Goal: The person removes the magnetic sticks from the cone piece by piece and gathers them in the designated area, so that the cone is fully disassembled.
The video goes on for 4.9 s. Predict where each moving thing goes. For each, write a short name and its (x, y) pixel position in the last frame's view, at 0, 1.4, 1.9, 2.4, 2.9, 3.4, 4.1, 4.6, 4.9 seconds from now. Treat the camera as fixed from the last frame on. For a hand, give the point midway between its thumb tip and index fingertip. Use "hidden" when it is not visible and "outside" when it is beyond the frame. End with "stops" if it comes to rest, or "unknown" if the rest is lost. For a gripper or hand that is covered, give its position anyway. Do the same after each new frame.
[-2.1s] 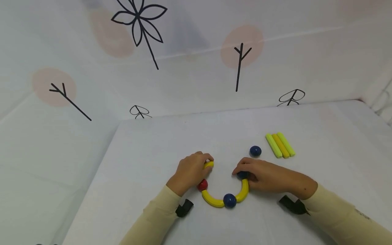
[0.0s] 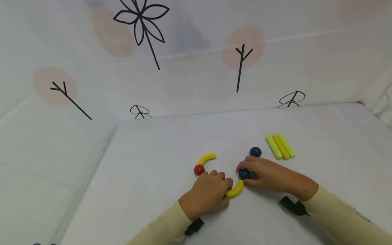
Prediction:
blue magnetic ball: (245, 174) (257, 140) (265, 141) (265, 145) (265, 145) (268, 149) stops
curved yellow magnetic stick: (207, 157) (208, 156) (208, 156) (208, 156) (208, 156) (208, 156) (207, 156) (212, 155) (222, 160)
red magnetic ball: (199, 169) (199, 168) (199, 168) (199, 168) (199, 168) (199, 168) (199, 168) (203, 166) (208, 165)
curved yellow magnetic stick: (198, 177) (199, 176) (199, 176) (199, 176) (199, 176) (204, 185) (204, 185) (204, 184) (206, 183)
curved yellow magnetic stick: (236, 191) (237, 190) (238, 190) (238, 190) (238, 190) (237, 191) (237, 191) (237, 193) (235, 201)
left hand: (235, 195) (238, 196) (237, 196) (237, 196) (238, 194) (212, 163) (205, 172) (209, 168) (215, 167)
right hand: (246, 179) (261, 140) (269, 142) (269, 146) (269, 146) (270, 145) (271, 149) (267, 149) (257, 158)

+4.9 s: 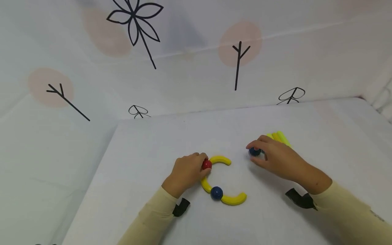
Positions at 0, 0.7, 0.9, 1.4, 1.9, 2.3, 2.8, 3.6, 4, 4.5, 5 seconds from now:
curved yellow magnetic stick: (220, 159) (231, 166) (233, 166) (233, 167) (235, 167) (241, 169) (255, 175) (256, 178) stops
red magnetic ball: (206, 165) (217, 167) (218, 168) (219, 168) (219, 168) (219, 168) (219, 168) (219, 168) (219, 168) (219, 168) (223, 170)
curved yellow magnetic stick: (234, 201) (232, 213) (231, 214) (231, 215) (227, 215) (228, 215) (229, 215) (228, 215) (228, 215) (228, 215) (222, 217)
left hand: (214, 167) (224, 168) (225, 169) (226, 170) (226, 170) (226, 170) (226, 170) (226, 170) (225, 170) (218, 179) (221, 178)
right hand: (255, 157) (237, 169) (238, 170) (239, 171) (240, 171) (247, 173) (261, 179) (262, 183) (258, 179) (233, 173) (227, 173)

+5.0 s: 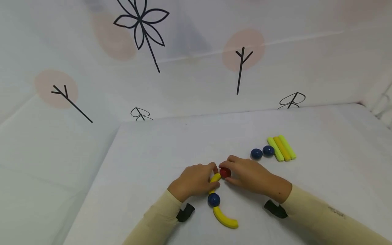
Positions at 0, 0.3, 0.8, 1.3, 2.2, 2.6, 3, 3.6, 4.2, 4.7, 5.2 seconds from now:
red magnetic ball: (225, 173) (227, 172) (227, 169) (244, 147) (254, 142) (254, 142) (255, 143) (253, 140) stops
curved yellow magnetic stick: (213, 182) (214, 180) (214, 179) (214, 180) (213, 180) (214, 179) (215, 178) (216, 179) (219, 181) (229, 172) (236, 174)
blue magnetic ball: (214, 200) (212, 198) (212, 198) (212, 198) (211, 197) (211, 198) (212, 196) (213, 194) (215, 191) (217, 178) (221, 177)
curved yellow magnetic stick: (224, 220) (221, 218) (220, 219) (220, 218) (219, 218) (220, 218) (219, 216) (219, 216) (214, 215) (211, 199) (212, 195)
left hand: (223, 181) (223, 180) (223, 180) (222, 181) (222, 180) (222, 180) (224, 178) (218, 193) (220, 196) (225, 181) (232, 180)
right hand: (229, 176) (230, 176) (231, 172) (248, 149) (259, 141) (260, 141) (258, 142) (232, 174) (226, 184) (234, 175) (240, 178)

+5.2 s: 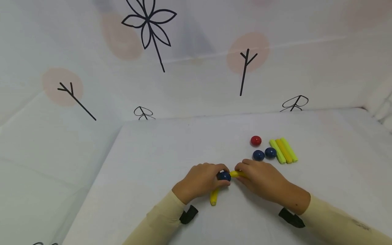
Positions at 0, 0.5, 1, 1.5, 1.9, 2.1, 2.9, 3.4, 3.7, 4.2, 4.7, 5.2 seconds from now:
curved yellow magnetic stick: (238, 174) (256, 169) (264, 171) (263, 174) (263, 174) (263, 174) (265, 177) stops
blue magnetic ball: (224, 177) (223, 177) (223, 177) (223, 177) (223, 177) (223, 177) (226, 180) (228, 180) (231, 180) (233, 180) (233, 179) (236, 169)
left hand: (234, 180) (234, 181) (233, 180) (234, 180) (234, 180) (235, 180) (228, 183) (224, 189) (227, 187) stops
right hand: (242, 178) (256, 173) (263, 176) (265, 178) (264, 178) (264, 178) (262, 173) (237, 179) (237, 183) (237, 184) (237, 184) (240, 173)

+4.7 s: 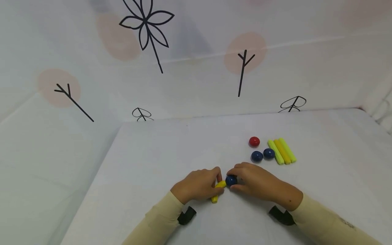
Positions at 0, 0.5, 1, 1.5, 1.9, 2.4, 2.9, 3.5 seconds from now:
blue magnetic ball: (232, 180) (234, 170) (241, 151) (242, 148) (243, 151) stops
curved yellow magnetic stick: (216, 190) (216, 190) (216, 190) (216, 190) (216, 190) (219, 190) (220, 189) (258, 192)
left hand: (227, 188) (226, 188) (226, 189) (226, 189) (227, 189) (227, 190) (228, 190) (264, 190)
right hand: (235, 185) (238, 174) (245, 153) (248, 151) (249, 152) (249, 153) (257, 152) (281, 163)

